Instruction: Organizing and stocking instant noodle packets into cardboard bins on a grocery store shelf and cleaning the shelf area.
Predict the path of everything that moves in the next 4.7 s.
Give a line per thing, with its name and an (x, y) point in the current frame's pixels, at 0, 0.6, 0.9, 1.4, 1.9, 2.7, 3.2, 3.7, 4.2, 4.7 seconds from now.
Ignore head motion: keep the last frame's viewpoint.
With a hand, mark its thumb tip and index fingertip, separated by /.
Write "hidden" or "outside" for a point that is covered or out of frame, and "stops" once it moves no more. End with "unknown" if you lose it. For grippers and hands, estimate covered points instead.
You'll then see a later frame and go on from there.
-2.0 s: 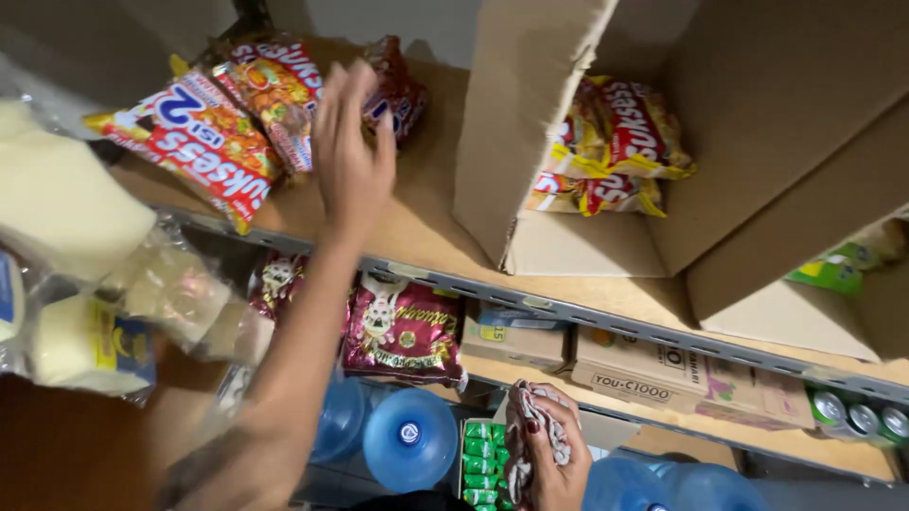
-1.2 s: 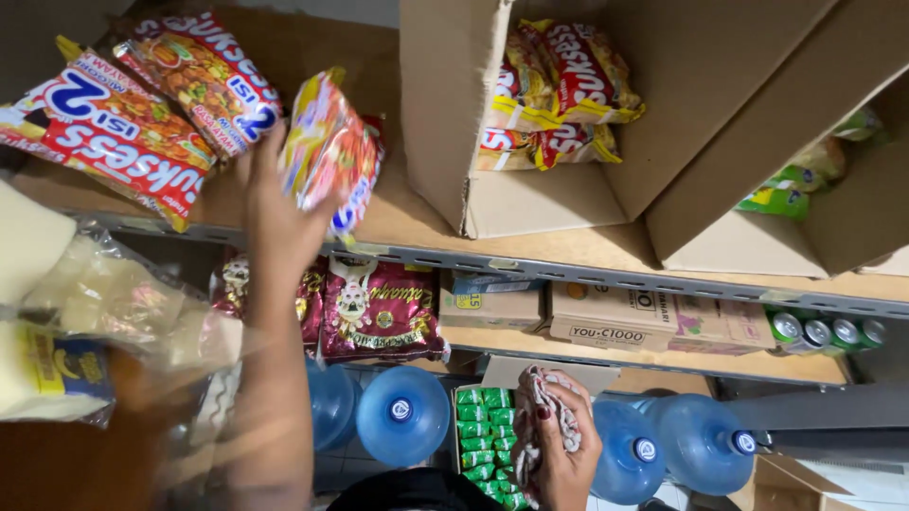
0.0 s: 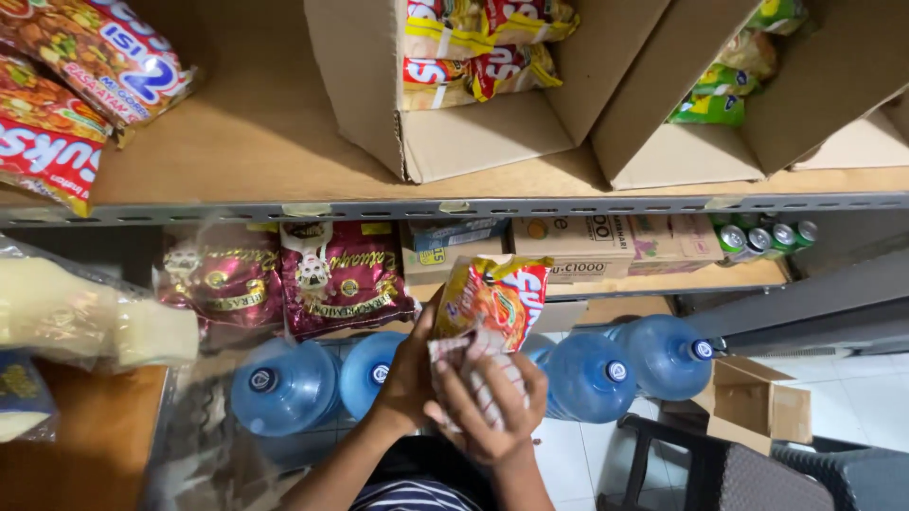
red and yellow Sukses's instant noodle packet: (490, 305) (480, 314) (481, 320) (484, 308) (467, 279) (437, 289) (470, 318) (464, 319) (488, 351) (466, 324)
red and white checked cloth: (476, 380) (535, 346) (532, 356) (520, 334) (466, 340) (489, 370) (532, 382) (516, 377) (573, 341) (465, 400)
left hand: (477, 376)/(457, 292) (462, 377)/(452, 291) (477, 374)/(460, 294) (445, 323)/(449, 283) (415, 314)/(449, 292) (392, 316)/(424, 302) (422, 327)/(446, 302) (427, 321)/(437, 288) (445, 325)/(452, 284) (432, 323)/(453, 295)
right hand: (438, 388)/(458, 360) (501, 345)/(516, 327) (502, 356)/(510, 330) (489, 344)/(500, 323) (438, 364)/(442, 334) (462, 374)/(464, 365) (505, 409)/(521, 375) (491, 388)/(503, 370) (559, 341)/(569, 317) (453, 402)/(462, 395)

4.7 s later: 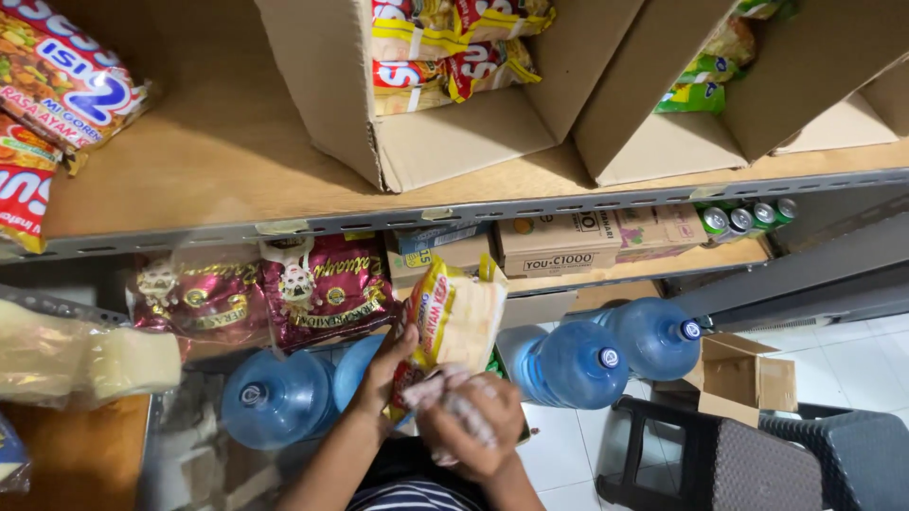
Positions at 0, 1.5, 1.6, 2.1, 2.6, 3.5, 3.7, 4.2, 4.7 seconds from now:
red and yellow Sukses's instant noodle packet: (450, 329) (444, 339) (456, 341) (446, 333) (418, 307) (425, 305) (442, 311) (444, 318) (460, 343)
red and white checked cloth: (452, 407) (524, 397) (529, 396) (468, 433) (494, 385) (458, 374) (498, 329) (493, 334) (530, 354)
left hand: (415, 331)/(436, 300) (393, 326)/(425, 310) (403, 323)/(420, 301) (409, 324)/(443, 318) (372, 304)/(418, 289) (409, 338)/(402, 323) (434, 348)/(389, 297) (440, 348)/(408, 301) (419, 326)/(405, 288)
right hand: (439, 411)/(448, 403) (514, 407)/(520, 375) (518, 403)/(528, 374) (455, 437)/(460, 420) (487, 391)/(482, 367) (441, 375)/(449, 360) (461, 346)/(470, 322) (464, 343)/(473, 323) (520, 357)/(516, 324)

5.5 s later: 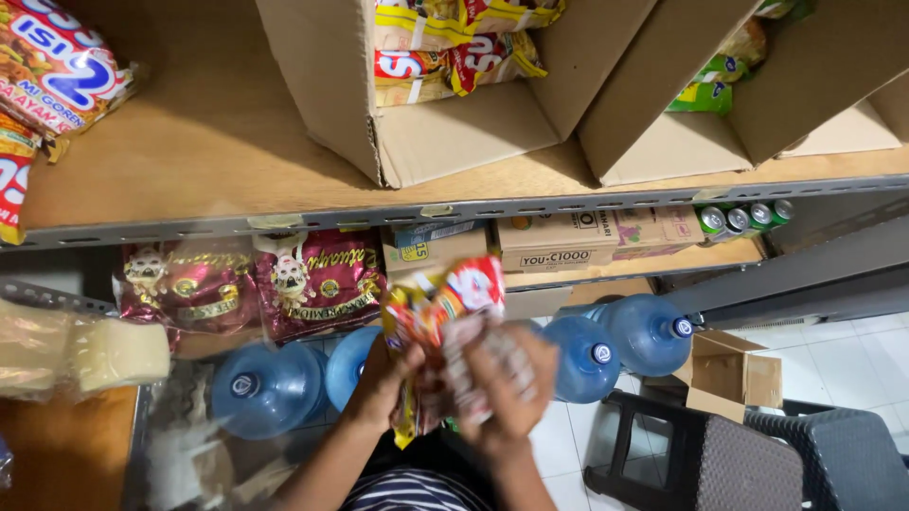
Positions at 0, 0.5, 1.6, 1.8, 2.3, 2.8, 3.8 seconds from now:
red and yellow Sukses's instant noodle packet: (438, 329) (409, 316) (450, 336) (460, 357) (446, 305) (531, 16) outside
red and white checked cloth: (486, 369) (481, 365) (517, 374) (550, 345) (536, 368) (531, 380) (531, 365)
left hand: (411, 351)/(435, 326) (368, 330)/(404, 302) (426, 355)/(434, 301) (416, 349)/(434, 305) (407, 335)/(438, 309) (503, 24)/outside outside
right hand: (451, 376)/(466, 346) (458, 373)/(466, 346) (495, 371)/(508, 353) (519, 353)/(539, 328) (509, 368)/(529, 347) (514, 378)/(531, 360) (512, 361)/(529, 343)

